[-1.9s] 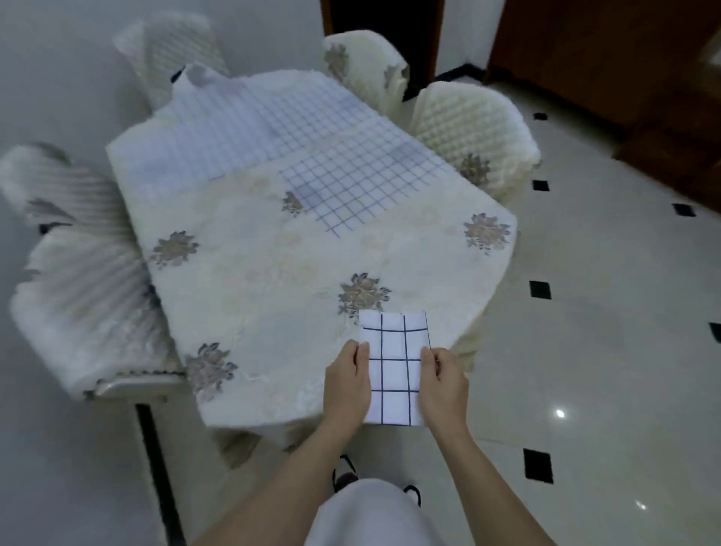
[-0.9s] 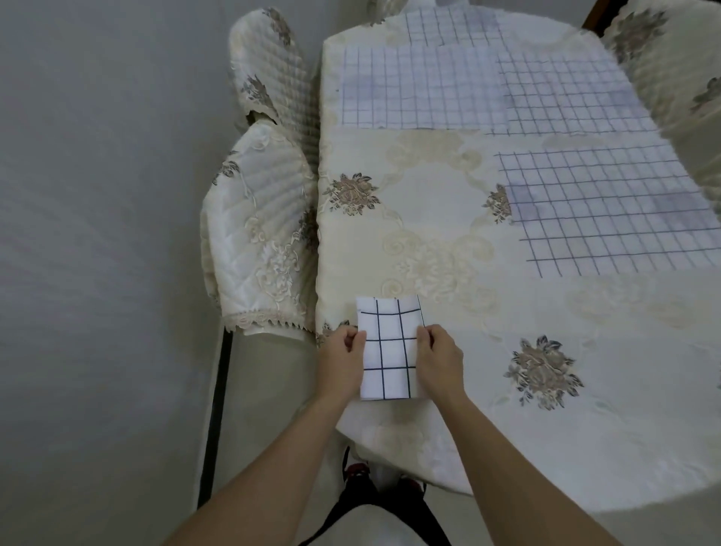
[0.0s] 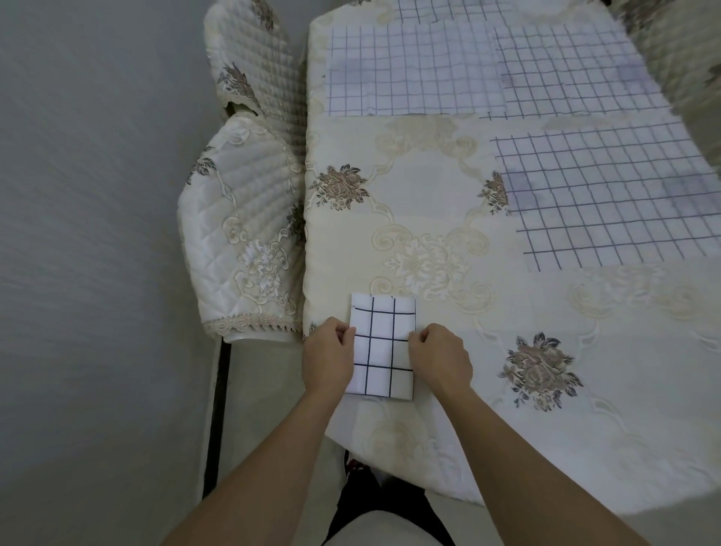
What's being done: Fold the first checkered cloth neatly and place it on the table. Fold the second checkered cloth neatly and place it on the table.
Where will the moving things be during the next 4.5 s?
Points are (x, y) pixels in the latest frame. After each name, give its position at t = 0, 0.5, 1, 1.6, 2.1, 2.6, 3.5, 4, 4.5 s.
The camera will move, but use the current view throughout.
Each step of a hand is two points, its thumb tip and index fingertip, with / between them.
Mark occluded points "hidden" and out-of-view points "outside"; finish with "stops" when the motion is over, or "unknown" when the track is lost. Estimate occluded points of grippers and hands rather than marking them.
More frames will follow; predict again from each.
left hand: (347, 329)/(348, 337) (379, 310)/(364, 285) (435, 260)/(416, 205) (660, 339)/(638, 283) outside outside outside outside outside
right hand: (420, 335)/(421, 352) (430, 309)/(435, 289) (460, 251)/(475, 194) (694, 358)/outside outside outside outside outside outside

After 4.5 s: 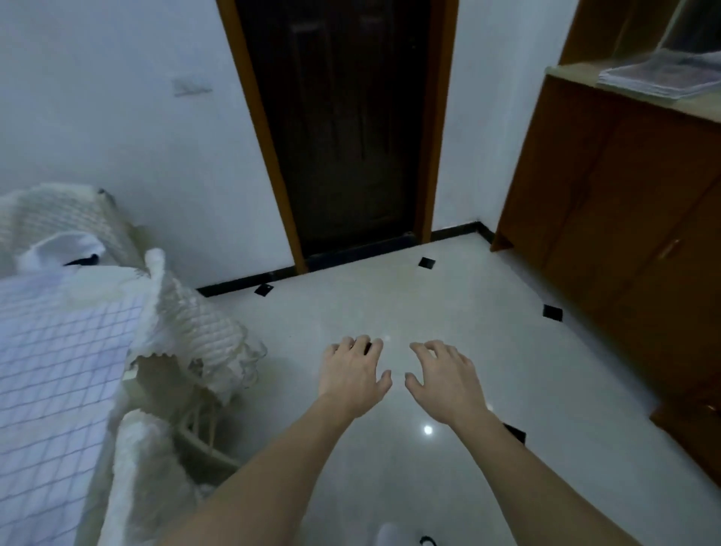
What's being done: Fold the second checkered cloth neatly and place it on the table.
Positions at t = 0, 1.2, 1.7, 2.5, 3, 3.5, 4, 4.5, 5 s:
white checkered cloth: (49, 502) (49, 502) outside outside outside outside outside outside outside
left hand: (389, 370)/(376, 342) (2, 502)/outside outside outside outside outside outside outside outside
right hand: (406, 372)/(413, 344) (36, 442)/(6, 434) (89, 475)/(40, 493) (102, 448)/(65, 470) (77, 436)/(54, 457) (29, 439)/(35, 446) outside outside outside

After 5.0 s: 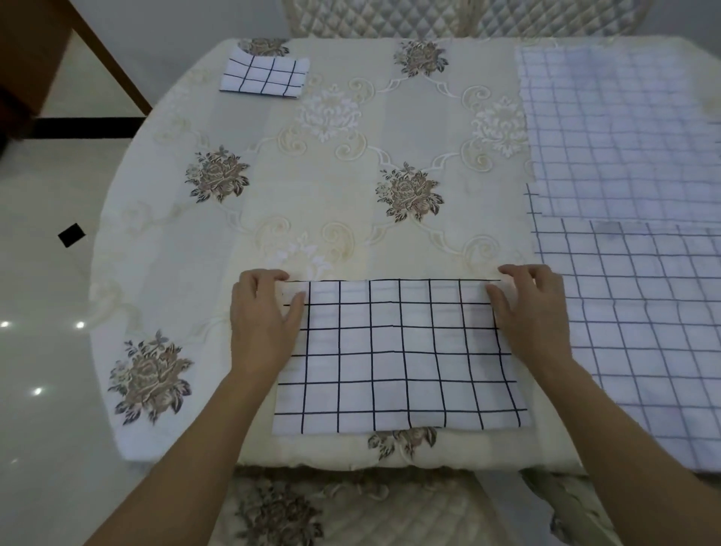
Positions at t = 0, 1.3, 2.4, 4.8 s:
left hand: (299, 298)/(283, 282) (389, 388)/(373, 342) (323, 313)/(299, 274) (434, 411)/(415, 355)
right hand: (492, 291)/(505, 274) (398, 379)/(415, 341) (456, 329)/(488, 292) (435, 395)/(451, 352)

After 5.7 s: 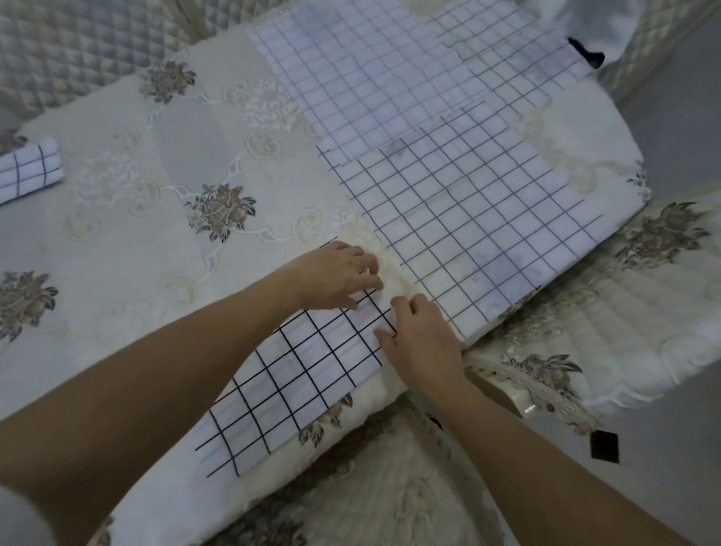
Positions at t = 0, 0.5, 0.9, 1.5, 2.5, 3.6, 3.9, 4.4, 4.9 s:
white checkered cloth: (304, 366) (297, 364) (322, 357) (286, 376) (281, 365) stops
left hand: (356, 306)/(378, 283) (354, 307)/(373, 283) (374, 263)/(380, 254) (291, 273)/(306, 278) (217, 383)/(231, 371) (264, 379)/(224, 360) (264, 375)/(234, 356) (298, 389)/(255, 365) (290, 388)/(255, 366)
right hand: (380, 332)/(398, 313) (373, 320)/(390, 322) (403, 288)/(409, 287) (347, 314)/(347, 316) (276, 458)/(278, 432) (272, 346)/(268, 304) (277, 358)/(266, 316) (269, 370)/(265, 322) (318, 376)/(317, 322)

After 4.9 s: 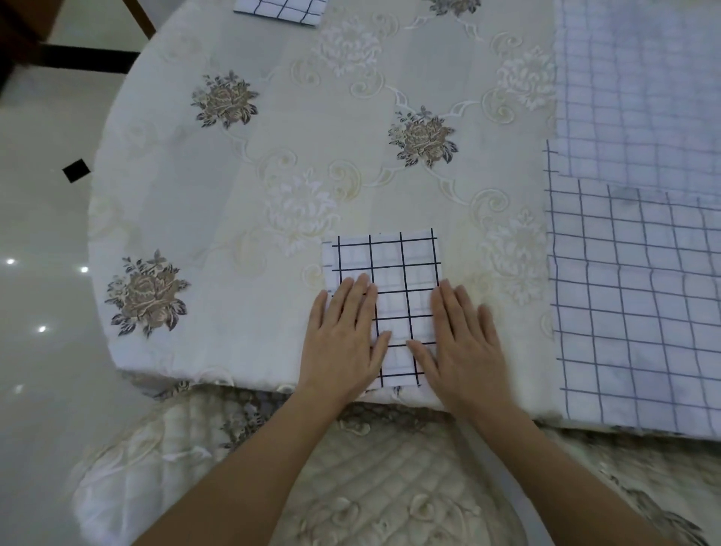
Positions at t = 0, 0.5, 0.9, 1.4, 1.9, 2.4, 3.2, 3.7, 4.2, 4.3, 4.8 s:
white checkered cloth: (385, 307) (387, 309) (392, 310) (395, 310) (392, 310) (403, 296) (410, 285) (402, 287) stops
left hand: (384, 330)/(366, 288) (381, 277)/(364, 233) (372, 274)/(352, 227) (375, 259)/(369, 229) (375, 255)/(373, 228) (385, 238)/(382, 218) (387, 266)/(388, 262) (390, 323)/(379, 312) (392, 322)/(380, 319) (396, 297)/(393, 289) (412, 293)/(400, 246)
right hand: (414, 339)/(444, 294) (380, 283)/(404, 240) (403, 281)/(434, 236) (409, 252)/(407, 220) (396, 253)/(404, 227) (400, 229)/(409, 217) (443, 271)/(425, 258) (440, 310)/(430, 292) (440, 316)/(430, 299) (439, 318)/(430, 300) (415, 297)/(418, 267)

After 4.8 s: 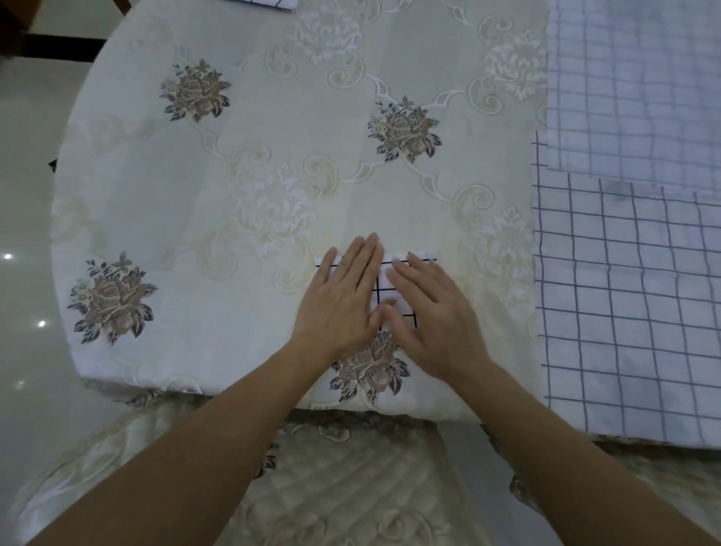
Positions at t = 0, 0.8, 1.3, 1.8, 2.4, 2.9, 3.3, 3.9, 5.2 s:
white checkered cloth: (380, 290) (379, 292) (385, 292) (385, 293) (394, 330) (392, 326) (381, 317) (320, 359) outside
left hand: (389, 296)/(376, 246) (373, 303)/(347, 254) (378, 299)/(359, 249) (361, 302)/(344, 259) (369, 287)/(353, 303) (371, 293)/(365, 306) (350, 281)/(358, 297) (253, 283)/(257, 340) outside
right hand: (389, 302)/(394, 270) (396, 299)/(422, 251) (398, 303)/(427, 253) (406, 303)/(431, 245) (438, 336)/(448, 346) (413, 331)/(413, 346) (423, 309)/(408, 320) (387, 318)/(367, 369) outside

